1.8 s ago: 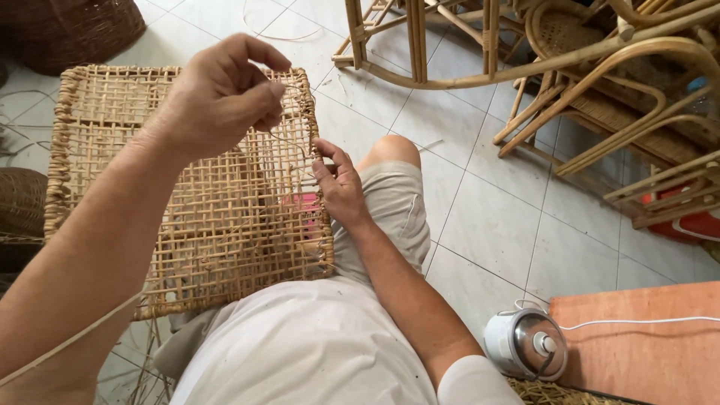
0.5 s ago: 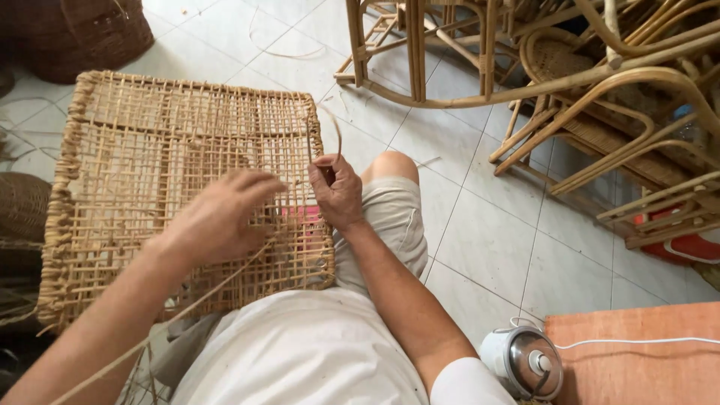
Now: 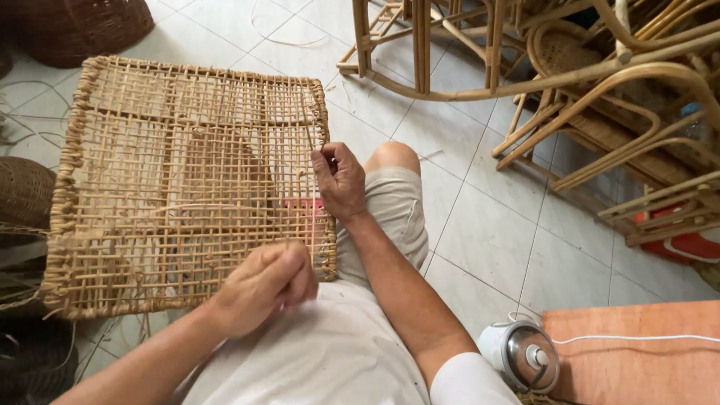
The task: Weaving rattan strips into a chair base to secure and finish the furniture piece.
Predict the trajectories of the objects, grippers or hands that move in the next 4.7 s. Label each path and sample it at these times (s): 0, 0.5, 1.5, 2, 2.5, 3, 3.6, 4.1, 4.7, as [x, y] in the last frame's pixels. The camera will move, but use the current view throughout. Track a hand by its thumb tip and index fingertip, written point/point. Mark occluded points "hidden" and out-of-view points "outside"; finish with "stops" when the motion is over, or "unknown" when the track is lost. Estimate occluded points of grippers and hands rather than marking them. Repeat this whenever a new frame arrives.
thin rattan strip: [314, 231] [232, 272] [306, 247] [281, 252] [287, 279] [207, 295] [109, 315] [189, 156] [187, 159]
left hand: [294, 256]/[290, 306] [275, 349]/[295, 340] [293, 266]/[269, 287] [221, 250]/[209, 286] [240, 307]/[213, 340] unknown
right hand: [314, 156]/[316, 162] [311, 160]/[319, 171] [305, 160]/[313, 167] [319, 180]/[313, 172] [313, 145]/[310, 145] [331, 143]/[333, 133] [308, 141]/[318, 145] [305, 148]/[310, 138] [305, 161]/[314, 136]

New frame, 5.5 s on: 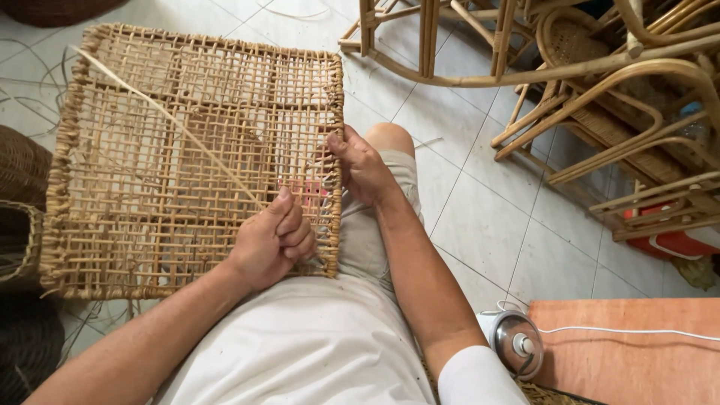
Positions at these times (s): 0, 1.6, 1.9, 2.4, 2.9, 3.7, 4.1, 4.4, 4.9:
thin rattan strip: [197, 141] [300, 328] [298, 327] [294, 264] [298, 269] [323, 243] [299, 287] [302, 290] [293, 298]
left hand: [279, 187]/[275, 234] outside/[80, 350] [247, 286]/[253, 269] [301, 290]/[301, 284] [292, 302]/[294, 286] [291, 310]/[291, 317] [293, 326]/[275, 319] [297, 336]/[280, 326] [273, 368]/[276, 346]
right hand: [330, 136]/[324, 128] [319, 241]/[316, 226] [309, 249]/[306, 223] [317, 229]/[308, 229] [324, 210]/[308, 201] [336, 210]/[322, 207] [321, 224]/[304, 222] [323, 223]/[312, 226] [321, 213]/[305, 215]

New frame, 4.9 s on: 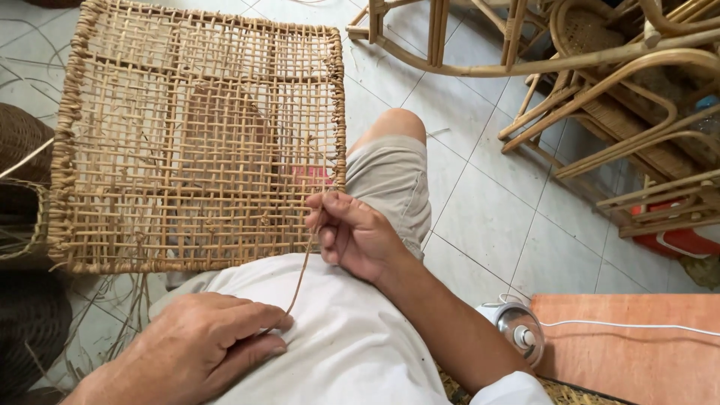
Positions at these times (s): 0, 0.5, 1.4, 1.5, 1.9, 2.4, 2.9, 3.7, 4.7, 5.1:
thin rattan strip: [299, 283] [281, 281] [270, 294] [269, 280] [293, 222] [344, 186] [373, 143] [413, 170] [338, 260] [375, 316]
left hand: [279, 351]/[281, 330] [256, 347]/[264, 329] [237, 369]/[247, 355] [227, 364]/[237, 360] [242, 286]/[260, 276] [202, 266]/[225, 260] [226, 243]/[247, 237] [221, 248]/[237, 248] [270, 270]/[285, 260] [251, 264]/[266, 248]
right hand: [330, 200]/[314, 202] [327, 190]/[319, 183] [308, 219]/[298, 209] [335, 191]/[323, 180] [346, 199]/[315, 157] [499, 78]/[467, 2] [584, 39]/[563, 38] [615, 86]/[571, 50] [365, 242]/[339, 216] [346, 312]/[332, 299]

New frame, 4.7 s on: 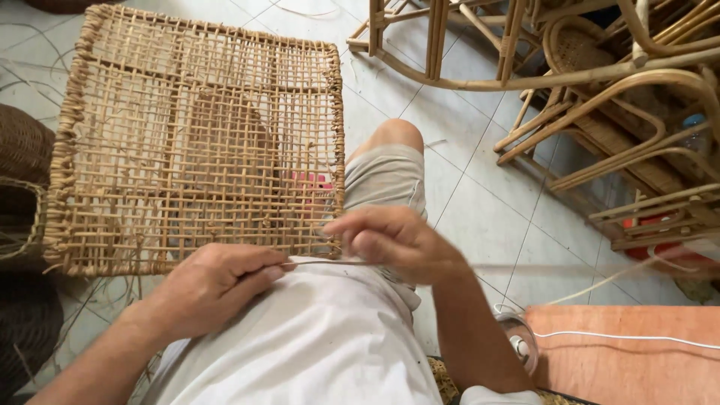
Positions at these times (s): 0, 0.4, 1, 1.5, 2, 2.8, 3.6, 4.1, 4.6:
thin rattan strip: [338, 263] [373, 319] [431, 306] [364, 241] [375, 223] [391, 178] [401, 154] [374, 210] [386, 233]
left hand: [270, 272]/[284, 262] [251, 265]/[266, 250] [238, 238]/[250, 224] [299, 170]/[310, 167] [310, 167]/[320, 170] [321, 151]/[325, 145] [316, 160]/[319, 147] [319, 172]/[310, 167] [319, 172]/[316, 166]
right hand: [364, 245]/[339, 220] [344, 315]/[331, 301] [455, 347]/[440, 292] [330, 237]/[343, 189] [359, 154]/[351, 138] [340, 171]/[335, 160] [324, 179]/[328, 174] [333, 158]/[331, 152] [343, 150]/[339, 149]

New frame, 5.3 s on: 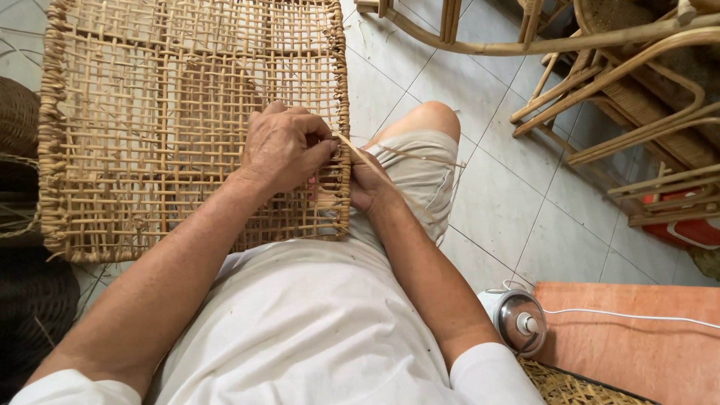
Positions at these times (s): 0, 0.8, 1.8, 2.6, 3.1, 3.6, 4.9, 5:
woven rattan chair base: [193, 120] [189, 126] [193, 115] [188, 118] [168, 127] [161, 128] [159, 120] [160, 117]
thin rattan strip: [388, 182] [336, 175] [398, 86] [405, 99] [393, 123] [384, 114] stops
left hand: [329, 143]/[326, 145] [326, 214]/[322, 212] [316, 151]/[314, 147] [320, 158]/[317, 150] [305, 169]/[306, 154] [299, 159]/[297, 148] [305, 153]/[303, 144] [310, 151]/[307, 143]
right hand: [342, 145]/[337, 146] [336, 150]/[322, 132] [344, 143]/[333, 130] [321, 157]/[320, 145] [325, 198]/[332, 183] [322, 195]/[325, 194] [325, 143]/[319, 136] [328, 143]/[320, 136]

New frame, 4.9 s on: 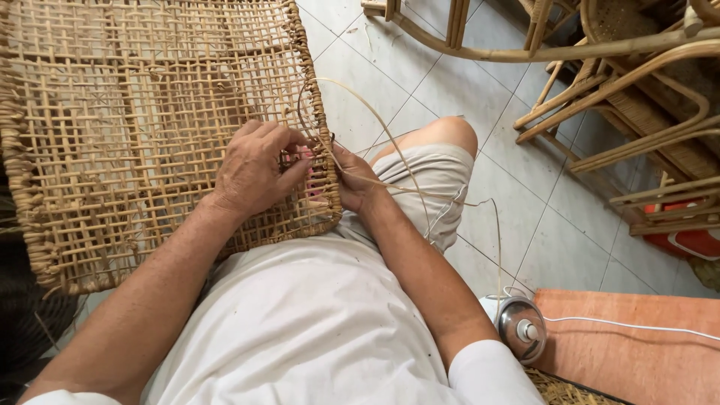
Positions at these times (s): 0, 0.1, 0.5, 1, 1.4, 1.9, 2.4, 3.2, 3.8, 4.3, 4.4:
woven rattan chair base: [163, 126] [164, 124] [182, 128] [162, 132] [159, 126] [168, 126] [169, 128] [165, 124] [163, 126] [157, 120] [158, 122]
thin rattan strip: [380, 120] [382, 119] [386, 113] [314, 165] [308, 163] [308, 158] [308, 129] stops
left hand: [306, 159]/[304, 150] [311, 157]/[309, 149] [308, 165]/[311, 160] [304, 321]/[308, 309] [226, 367]/[270, 353] [200, 343]/[216, 338] [296, 170]/[301, 171] [302, 162]/[299, 165] [304, 168]/[302, 165] [305, 167]/[298, 160] [302, 163]/[300, 154]
right hand: [326, 148]/[320, 142] [330, 149]/[322, 142] [327, 147]/[314, 138] [320, 156]/[311, 150] [323, 156]/[312, 148] [322, 152]/[307, 145] [330, 142]/[309, 141] [313, 161]/[309, 155] [302, 170]/[302, 156] [304, 194]/[304, 164] [301, 188]/[301, 160]

